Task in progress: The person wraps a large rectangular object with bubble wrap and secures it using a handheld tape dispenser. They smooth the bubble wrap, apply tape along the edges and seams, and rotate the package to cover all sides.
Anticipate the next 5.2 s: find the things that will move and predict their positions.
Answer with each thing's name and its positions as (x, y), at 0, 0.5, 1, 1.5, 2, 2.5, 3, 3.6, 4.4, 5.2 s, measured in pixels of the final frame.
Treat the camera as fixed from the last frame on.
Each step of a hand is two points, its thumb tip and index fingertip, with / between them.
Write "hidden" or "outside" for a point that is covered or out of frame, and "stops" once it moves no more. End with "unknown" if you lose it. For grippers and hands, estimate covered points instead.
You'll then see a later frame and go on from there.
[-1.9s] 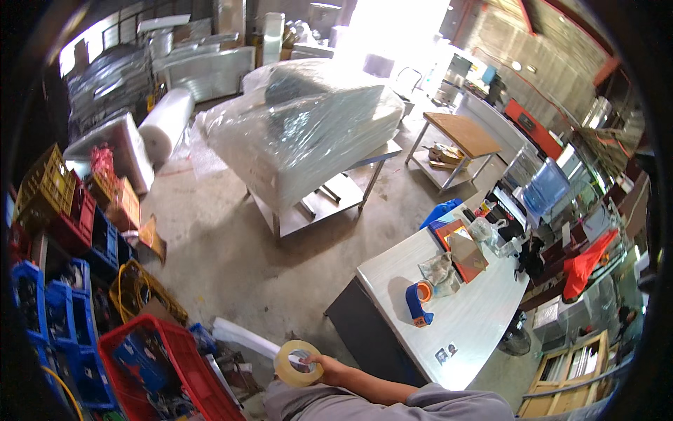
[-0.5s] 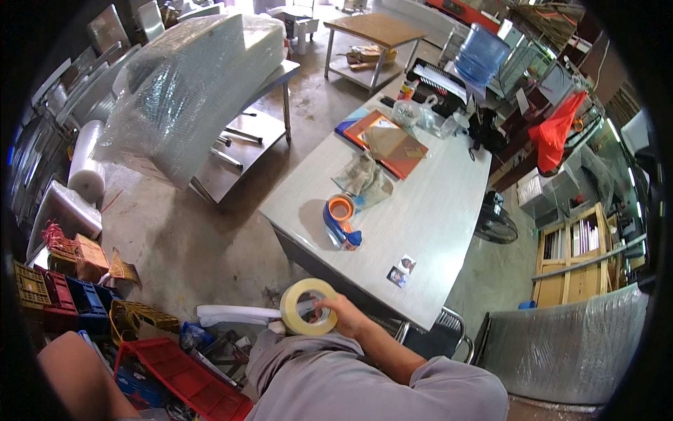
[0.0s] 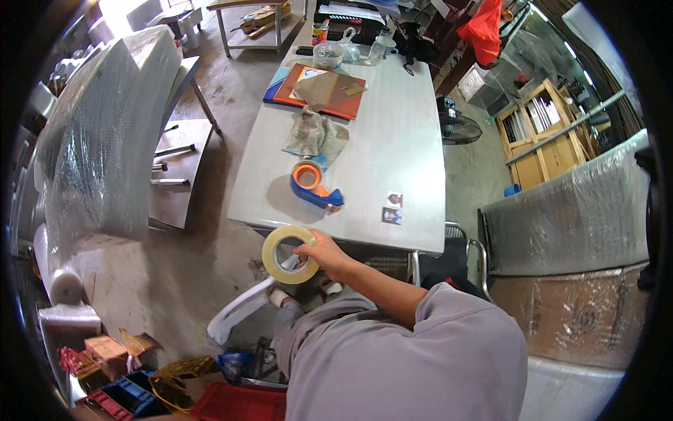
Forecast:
yellowish clear tape roll: (291, 255) (265, 258) (278, 206) (279, 195) (278, 189) (272, 193) (273, 182) stops
orange and blue tape dispenser: (313, 188) (313, 188) (320, 191) (327, 188) (344, 165) (342, 186) (304, 155) (289, 160) (284, 158) (259, 152)
empty white tape core: (307, 176) (307, 176) (313, 181) (327, 173) (325, 167) (322, 161) (320, 153) (308, 160) (303, 155) (335, 175)
right hand: (295, 252)/(295, 241) (262, 254)/(267, 237) (311, 173)/(311, 161) (337, 166)/(332, 164) (347, 156)/(339, 157) (343, 176)/(336, 174) (326, 156)/(330, 153) (324, 164)/(313, 170) (352, 167)/(346, 166) (319, 184)/(345, 166)

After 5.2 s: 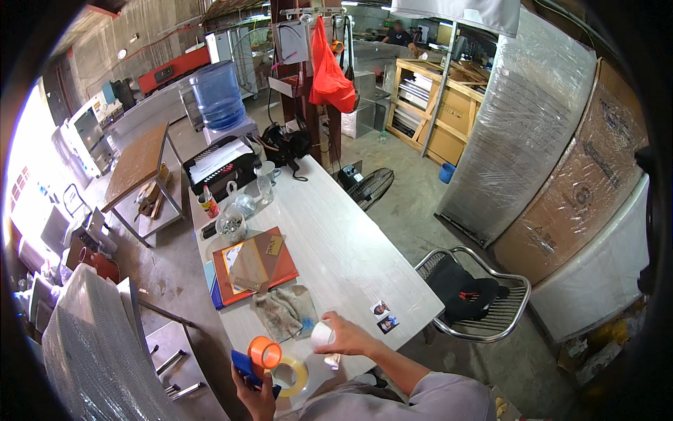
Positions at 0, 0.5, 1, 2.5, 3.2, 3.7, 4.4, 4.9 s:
yellowish clear tape roll: (288, 376) (288, 376) (288, 376) (280, 385) (283, 401) outside outside outside
orange and blue tape dispenser: (256, 363) (324, 350) (322, 318) (288, 369) stops
left hand: (270, 373)/(238, 358) (320, 364)/(298, 337) (268, 375)/(254, 372) (288, 404)/(251, 385) outside/(269, 400) outside/(297, 414) outside/(307, 413) outside/(306, 416)
right hand: (317, 350)/(322, 316) (316, 357)/(301, 328) (329, 319)/(326, 326) (285, 366)/(270, 368) (297, 394)/(276, 370) outside/(278, 402) outside/(289, 402) outside/(287, 407)

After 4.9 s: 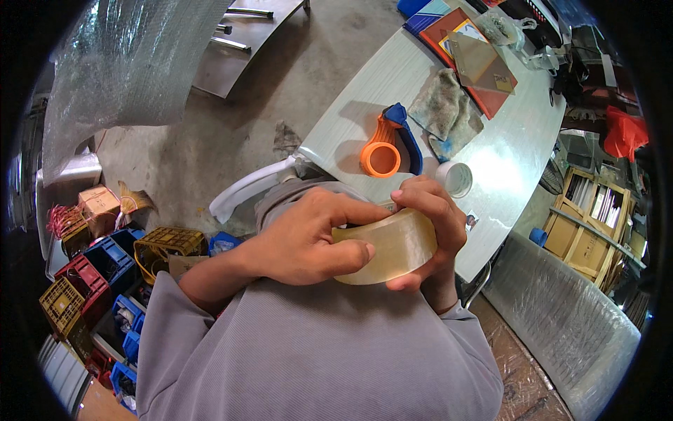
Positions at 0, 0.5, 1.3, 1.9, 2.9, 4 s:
yellowish clear tape roll: (384, 247) (383, 240) (383, 215) (384, 223) (381, 226) (348, 178)
left hand: (363, 252)/(389, 227) (351, 246)/(391, 217) (362, 221)/(389, 195) (361, 231)/(387, 208) (354, 234)/(385, 204) (328, 186)/(337, 169)
right hand: (372, 285)/(399, 196) (387, 278)/(398, 189) (420, 228)/(397, 167) (381, 254)/(400, 176) (381, 253)/(395, 176) (342, 189)/(362, 152)

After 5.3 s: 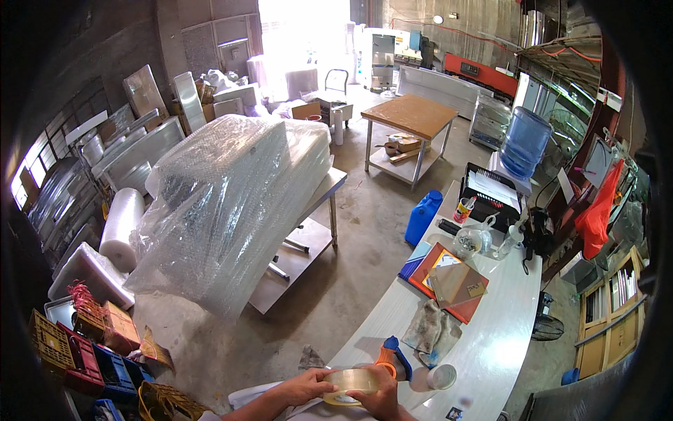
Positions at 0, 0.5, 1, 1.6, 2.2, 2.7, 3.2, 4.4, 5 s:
yellowish clear tape roll: (349, 385) (348, 386) (346, 387) (350, 384) (360, 384) (362, 385) (354, 380) (331, 403) (332, 408)
left hand: (337, 388)/(347, 379) (332, 383)/(343, 380) (340, 383)/(345, 380) (336, 382)/(346, 367) (344, 387)/(359, 369) (349, 387)/(365, 367) (340, 374)/(347, 360) (312, 362)/(338, 367) (318, 368)/(339, 371)
right hand: (343, 392)/(363, 371) (340, 391)/(359, 372) (340, 392)/(360, 373) (348, 383)/(359, 367) (353, 387)/(372, 370) (359, 387)/(375, 369) (349, 384)/(368, 367) (334, 392)/(339, 389) (338, 400)/(340, 394)

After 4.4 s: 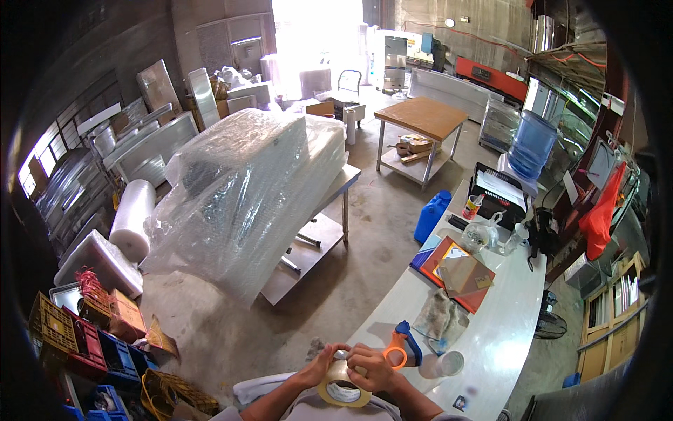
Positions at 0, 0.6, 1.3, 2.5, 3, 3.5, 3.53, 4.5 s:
yellowish clear tape roll: (344, 385) (344, 391) (338, 385) (357, 370) (340, 367) (347, 364) (349, 364) (363, 356)
left hand: (328, 343)/(351, 351) (333, 349)/(352, 355) (326, 349)/(344, 355) (339, 359)/(339, 355) (331, 360)/(328, 357) (336, 356)/(332, 357) (337, 355)/(333, 356) (342, 363)/(339, 359)
right hand: (348, 373)/(353, 369) (352, 381)/(354, 376) (342, 375)/(345, 367) (341, 375)/(359, 362) (330, 375)/(346, 361) (336, 375)/(354, 361) (337, 376)/(355, 361) (413, 348)/(422, 341)

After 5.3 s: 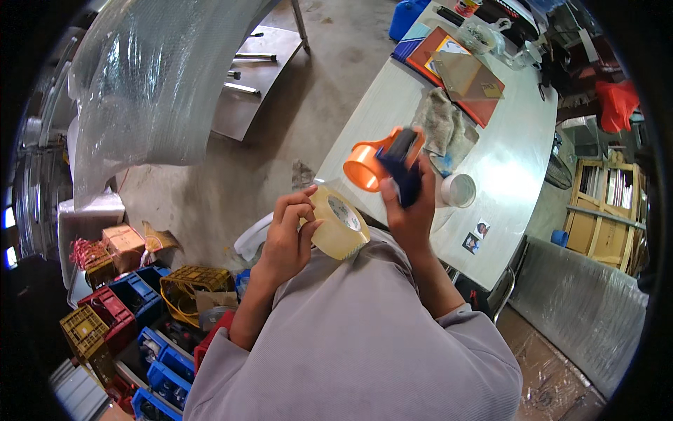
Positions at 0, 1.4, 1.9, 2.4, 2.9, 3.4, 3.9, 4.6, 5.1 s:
yellowish clear tape roll: (338, 222) (258, 228) (391, 187) (407, 182) (399, 183) stops
orange and blue tape dispenser: (387, 165) (288, 208) (374, 167) (392, 160) (385, 171) stops
large bubble wrap sheet: (153, 84) (153, 84) (153, 84) (153, 84) (143, 72) (136, 77) (144, 82) (160, 76) (167, 77)
left hand: (318, 220)/(312, 219) (286, 182)/(281, 175) (248, 165)/(251, 152) (133, 192)/(132, 190) (127, 190)/(112, 155) (78, 173)/(71, 162) (120, 196)/(117, 181) (151, 186)/(153, 171) (179, 188)/(181, 169)
right hand: (385, 182)/(414, 155) (304, 236)/(298, 207) (370, 180)/(406, 170) (403, 154)/(424, 167) (168, 164)/(190, 144) (152, 195)/(168, 203) (136, 162)/(149, 149) (155, 172)/(163, 161) (191, 156)/(192, 161)

